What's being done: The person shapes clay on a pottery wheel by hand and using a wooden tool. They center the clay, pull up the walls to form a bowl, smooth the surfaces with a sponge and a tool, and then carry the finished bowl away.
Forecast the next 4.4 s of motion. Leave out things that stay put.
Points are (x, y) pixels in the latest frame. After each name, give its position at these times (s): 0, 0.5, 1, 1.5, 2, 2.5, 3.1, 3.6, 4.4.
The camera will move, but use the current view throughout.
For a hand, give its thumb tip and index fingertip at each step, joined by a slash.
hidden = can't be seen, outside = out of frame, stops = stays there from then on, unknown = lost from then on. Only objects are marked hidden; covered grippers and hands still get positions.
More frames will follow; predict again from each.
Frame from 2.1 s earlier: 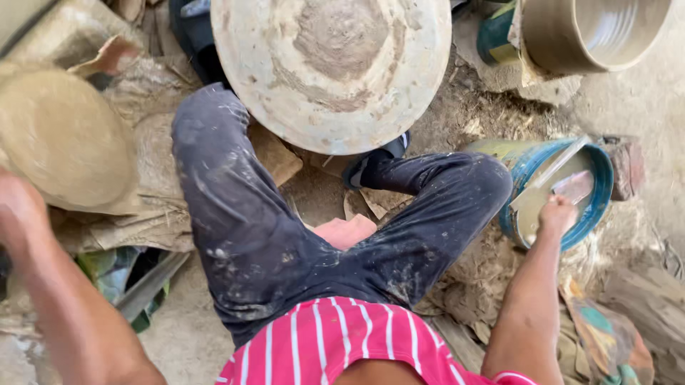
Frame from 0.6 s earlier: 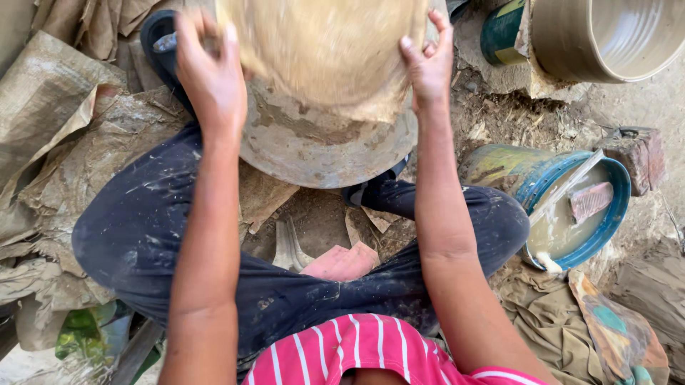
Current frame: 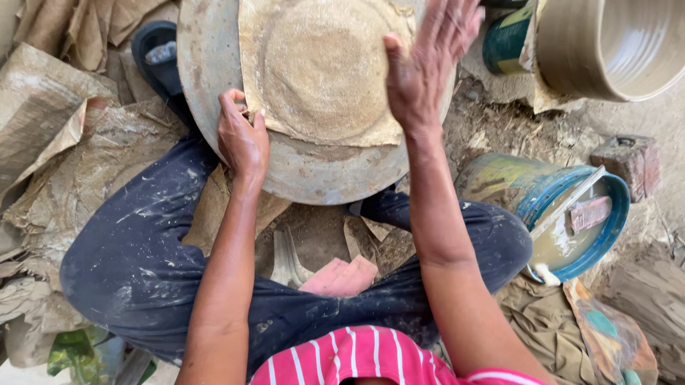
square clay-stained sack mat: (324, 66) (327, 74) (328, 68) (327, 71) (329, 68) (327, 68) (315, 84) stops
lump of clay: hidden hidden hidden hidden hidden hidden hidden (502, 314) (473, 274)
left hand: (260, 115)/(239, 98) (257, 124)/(195, 97) (262, 117)/(175, 97) (261, 122)/(176, 104) (266, 121)/(180, 106) (263, 122)/(177, 108) (262, 128)/(185, 110) (241, 111)/(182, 80) (484, 270)/(470, 253)
right hand: (380, 43)/outside (329, 68)/(346, 21) (361, 98)/(339, 61) (374, 110)/(351, 87) (352, 73)/(325, 48) (357, 83)/(321, 63) (444, 135)/(426, 116) outside (495, 290)/(481, 281)

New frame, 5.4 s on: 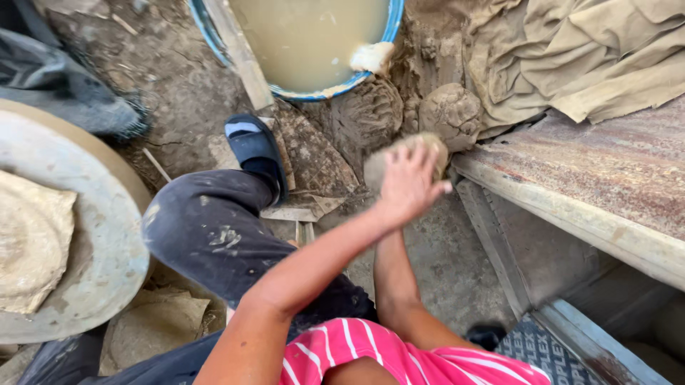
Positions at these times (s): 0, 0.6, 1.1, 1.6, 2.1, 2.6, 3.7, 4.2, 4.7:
round pottery wheel: (27, 230) (27, 230) (27, 230) (27, 230) (59, 201) (70, 200) (79, 201) (67, 204) (56, 205)
lump of clay: (405, 163) (255, 232) outside outside outside (18, 235) (18, 235) outside outside
left hand: (449, 189)/(431, 147) outside outside outside (35, 329)/(45, 322) (117, 299)/(147, 283) (98, 309)/(128, 298) (55, 327)/(86, 320) (42, 326)/(60, 312)
right hand: (427, 153)/(402, 137) (351, 301)/(249, 221) outside outside outside outside unknown

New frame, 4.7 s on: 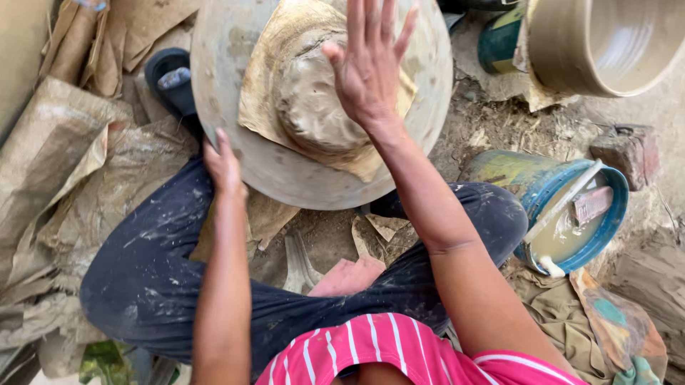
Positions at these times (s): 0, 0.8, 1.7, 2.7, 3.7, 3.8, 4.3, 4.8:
round pottery wheel: (321, 83) (320, 86) (317, 93) (319, 80) (319, 98) (322, 88) (323, 80) (321, 86)
lump of clay: (326, 98) (337, 99) (332, 97) (328, 78) (329, 106) (332, 98) (333, 85) (338, 100)
left hand: (220, 131)/(214, 128) (340, 35)/outside (292, 109)/(272, 75) (282, 66)/(265, 27) (303, 60)/(304, 27) (298, 65)/(303, 37) (294, 112)/(277, 84) (301, 74)/(302, 42)
right hand: (322, 48)/outside (341, 104)/(374, 25) (345, 79)/(355, 25) (342, 77)/(351, 17) (334, 75)/(338, 31) (334, 79)/(330, 26) (346, 43)/outside (338, 72)/(337, 13)

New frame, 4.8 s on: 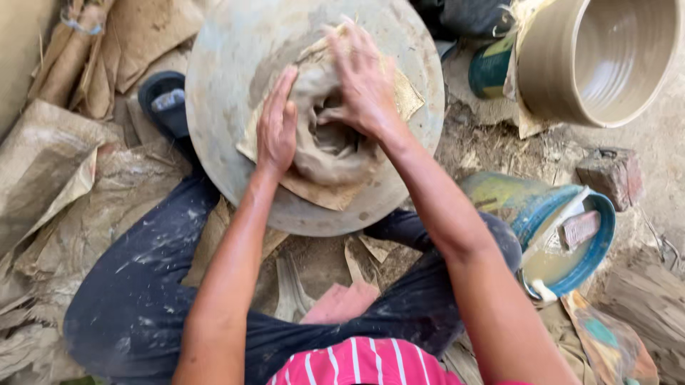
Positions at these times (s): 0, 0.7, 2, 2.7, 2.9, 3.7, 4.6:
lump of clay: (332, 124) (331, 120) (320, 113) (321, 117) (323, 117) (322, 116) (330, 120)
left hand: (295, 99)/(296, 67) (305, 69)/(304, 35) (271, 110)/(259, 77) (274, 112)/(267, 76) (270, 121)/(252, 89) (268, 117)/(258, 83) (277, 128)/(265, 94)
right hand: (331, 96)/(332, 41) (329, 75)/(322, 33) (322, 65)/(318, 27) (319, 79)/(324, 27) (316, 71)/(310, 13) (313, 74)/(303, 23) (323, 75)/(312, 10)

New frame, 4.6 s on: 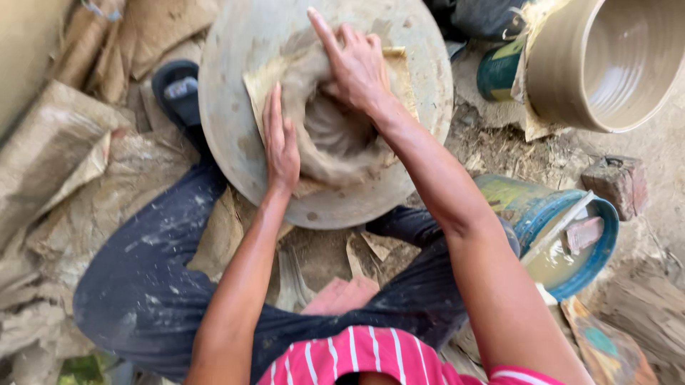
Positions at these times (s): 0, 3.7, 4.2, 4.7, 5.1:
round pottery wheel: (325, 103) (312, 135) (321, 121) (331, 121) (331, 121)
right hand: (332, 71)/(323, 7) (343, 156)/(326, 148) (352, 135)/(336, 122) (380, 143)/(381, 100) (583, 231)/(606, 230)

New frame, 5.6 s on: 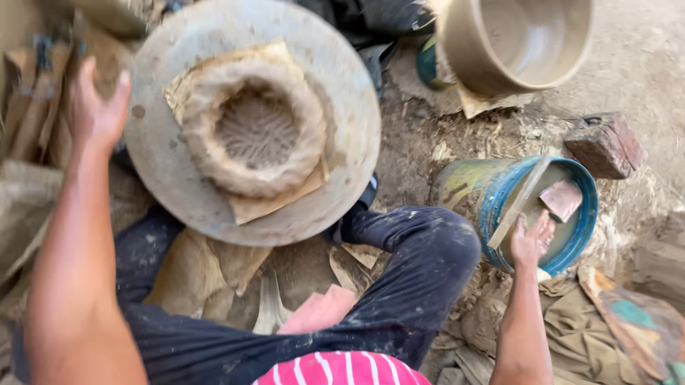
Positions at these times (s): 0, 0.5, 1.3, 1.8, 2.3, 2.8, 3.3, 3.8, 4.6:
round pottery wheel: (252, 122) (255, 126) (258, 127) (262, 143) (260, 140) (258, 137) (259, 136) (253, 136) (269, 131)
left hand: (129, 86)/(92, 66) (192, 206)/(194, 210) (196, 214)/(201, 215) (236, 244)/(229, 243) unknown
right hand: (520, 215)/(550, 207) (396, 189)/(400, 135) (247, 95)/(253, 57) (266, 105)/(273, 66) (280, 104)/(288, 64) (282, 103)/(291, 63) (289, 111)/(298, 72) (290, 120)/(307, 83) (274, 120)/(297, 76)

